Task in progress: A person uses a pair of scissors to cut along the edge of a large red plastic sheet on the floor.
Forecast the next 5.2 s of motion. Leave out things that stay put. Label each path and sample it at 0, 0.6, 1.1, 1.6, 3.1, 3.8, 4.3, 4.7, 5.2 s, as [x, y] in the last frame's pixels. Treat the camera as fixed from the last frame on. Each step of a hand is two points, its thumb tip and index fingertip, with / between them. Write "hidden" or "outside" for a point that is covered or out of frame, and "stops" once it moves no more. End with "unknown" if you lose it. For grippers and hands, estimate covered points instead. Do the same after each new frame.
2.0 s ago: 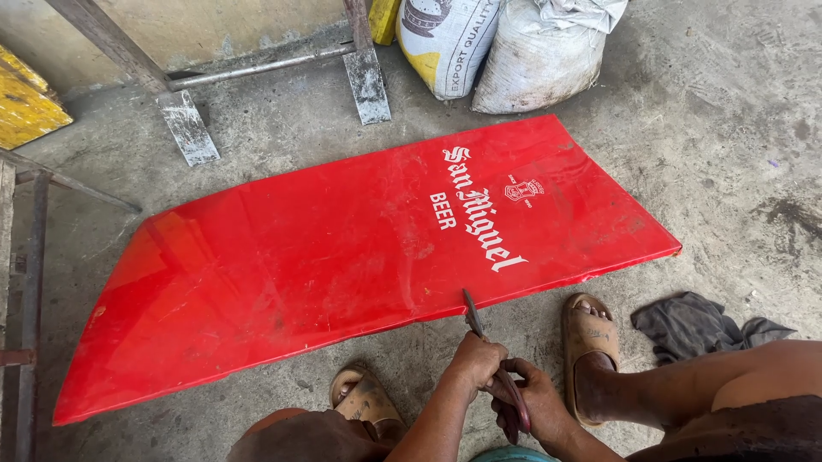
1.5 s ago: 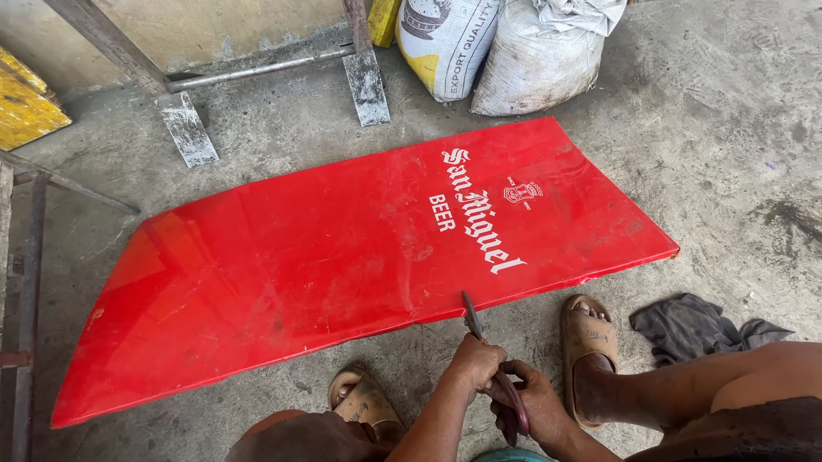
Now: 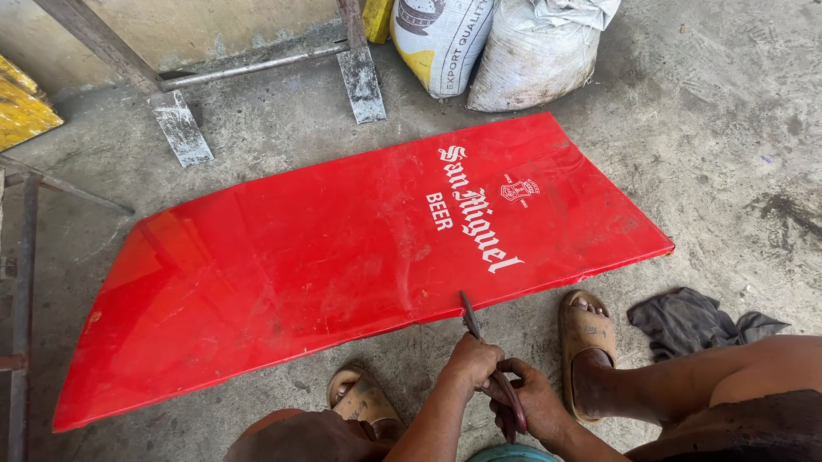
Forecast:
left hand: [497, 355]/[489, 352] [495, 357]/[489, 356] [494, 358]/[488, 355] [490, 359]/[483, 352] [495, 360]/[481, 355] [496, 350]/[488, 358] [493, 352]/[487, 359] [493, 350]/[494, 360] [415, 320]/[426, 317]
right hand: [485, 381]/[487, 380] [486, 382]/[488, 380] [485, 387]/[488, 381] [513, 375]/[489, 377] [502, 364]/[475, 386] [502, 367]/[490, 382] [504, 363]/[488, 393] [506, 360]/[490, 398] [497, 403]/[485, 381]

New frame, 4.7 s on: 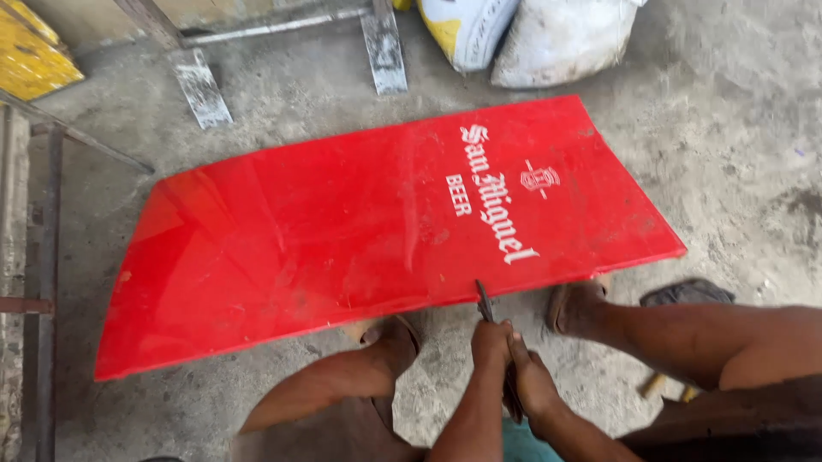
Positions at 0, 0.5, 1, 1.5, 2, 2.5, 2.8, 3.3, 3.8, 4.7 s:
left hand: [506, 327]/[506, 337] [431, 293]/[442, 292] [438, 289]/[445, 290] [475, 295]/[473, 315] [499, 339]/[485, 326] [500, 329]/[491, 333] [509, 332]/[502, 346] [509, 340]/[506, 348] [462, 329]/[452, 294] [440, 313]/[454, 267]
right hand: [522, 337]/[503, 373] [510, 377]/[498, 356] [490, 359]/[488, 366] [489, 365]/[492, 371] [489, 379]/[498, 372] [511, 348]/[499, 384] [511, 348]/[497, 378] [513, 346]/[502, 378] [505, 355]/[500, 373] [532, 359]/[507, 365]

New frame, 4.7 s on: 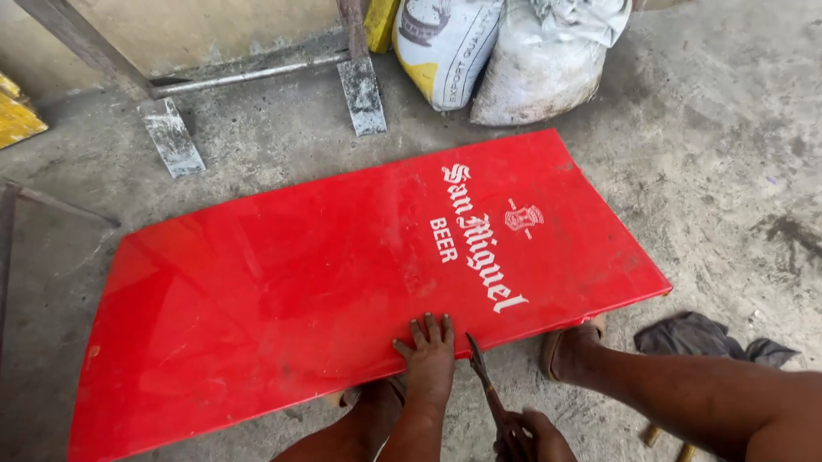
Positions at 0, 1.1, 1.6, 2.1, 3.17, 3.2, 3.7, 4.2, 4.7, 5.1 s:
red San Miguel Beer sheet: [363, 282] [375, 278] [374, 278] [373, 279] [370, 277] [371, 277] [377, 269] [370, 275] [365, 275] [373, 275]
left hand: [431, 365]/[444, 314] [462, 380]/[451, 381] [472, 362]/[482, 371] [427, 362]/[439, 361] [445, 360]/[445, 317] [445, 360]/[445, 318] [443, 344]/[441, 309] [450, 368]/[443, 347] [495, 391]/[495, 395] [501, 392]/[496, 390]
right hand: [529, 411]/[504, 418] [490, 406]/[489, 418] [489, 410]/[492, 426] [493, 406]/[488, 429] [492, 397]/[487, 428] [492, 395]/[485, 425] [475, 420]/[476, 421] [474, 417]/[482, 414] [481, 429]/[486, 415] [508, 393]/[490, 434]

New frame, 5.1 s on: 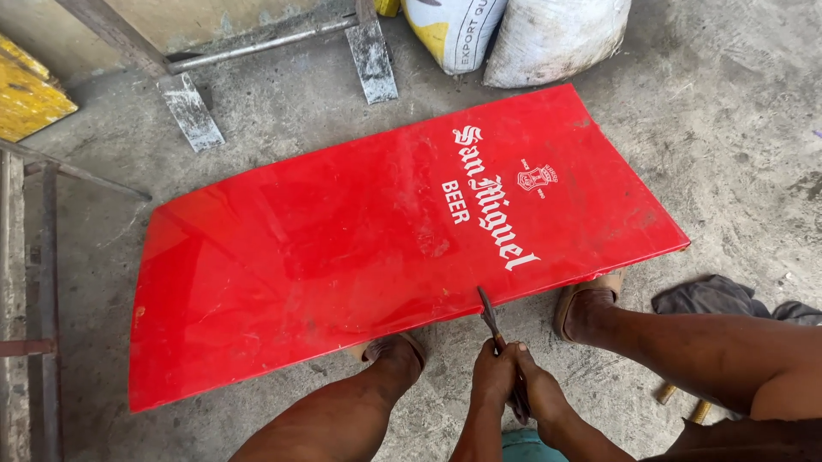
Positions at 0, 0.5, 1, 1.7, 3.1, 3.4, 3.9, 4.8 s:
left hand: [515, 348]/[512, 348] [503, 346]/[513, 351] [432, 312]/[449, 312] [432, 312]/[445, 312] [511, 337]/[503, 338] [510, 335]/[511, 344] [508, 335]/[511, 349] [433, 310]/[442, 303]
right hand: [522, 348]/[504, 386] [517, 362]/[504, 377] [502, 391]/[512, 378] [526, 373]/[503, 377] [526, 352]/[504, 375] [521, 355]/[508, 377] [522, 365]/[509, 380] [503, 379]/[513, 375]

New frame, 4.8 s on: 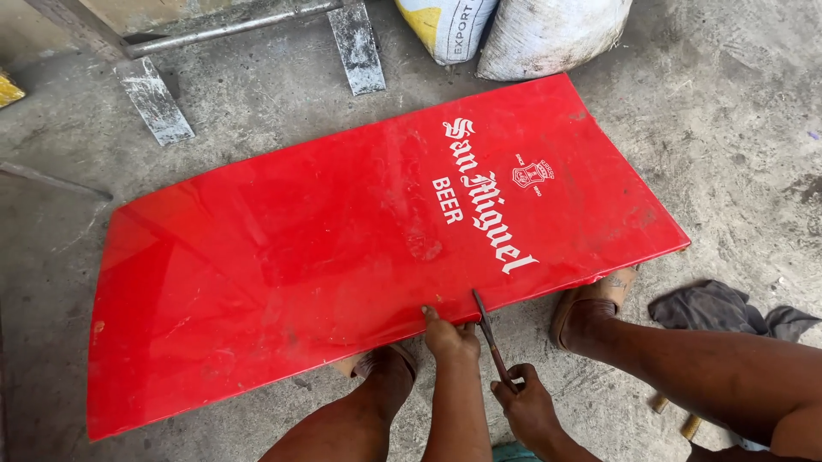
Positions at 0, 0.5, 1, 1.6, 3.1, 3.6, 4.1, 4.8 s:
left hand: [424, 313]/[433, 305] [428, 306]/[447, 307] [430, 308]/[442, 300] [456, 303]/[471, 318] [505, 335]/[509, 345] [511, 334]/[509, 346] [504, 334]/[507, 346] [427, 312]/[444, 310]
right hand: [496, 384]/[505, 380] [497, 376]/[499, 354] [523, 389]/[507, 370] [501, 375]/[500, 354] [523, 360]/[507, 362] [523, 353]/[508, 360] [518, 361]/[509, 365] [498, 381]/[503, 362]

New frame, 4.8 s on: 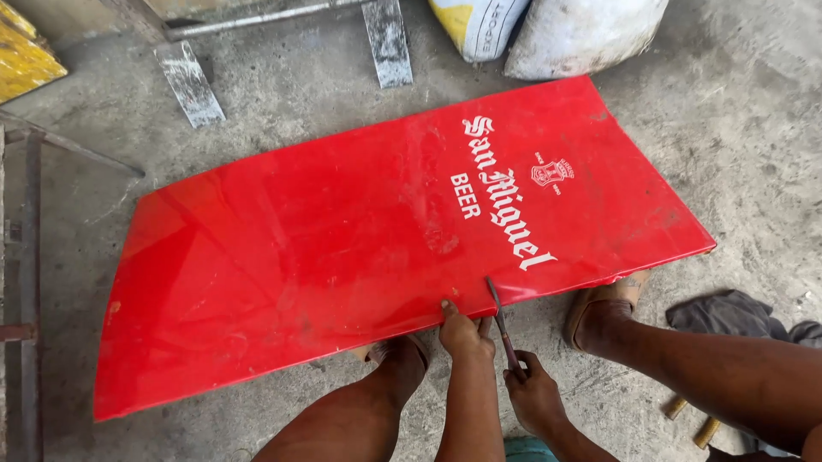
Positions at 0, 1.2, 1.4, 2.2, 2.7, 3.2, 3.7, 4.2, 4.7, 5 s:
left hand: [440, 307]/[457, 306] [446, 310]/[461, 308] [484, 303]/[491, 314] [524, 336]/[517, 337] [525, 342]/[527, 348] [488, 319]/[503, 325] [445, 309]/[463, 309] [442, 308]/[458, 307] [446, 306]/[465, 303] [506, 311]/[506, 332]
right hand: [509, 379]/[514, 360] [519, 370]/[517, 356] [518, 373]/[518, 357] [533, 346]/[516, 372] [531, 354]/[517, 370] [517, 355]/[516, 361] [509, 375]/[514, 358] [529, 360]/[511, 356] [514, 361]/[506, 353] [521, 366]/[518, 353]

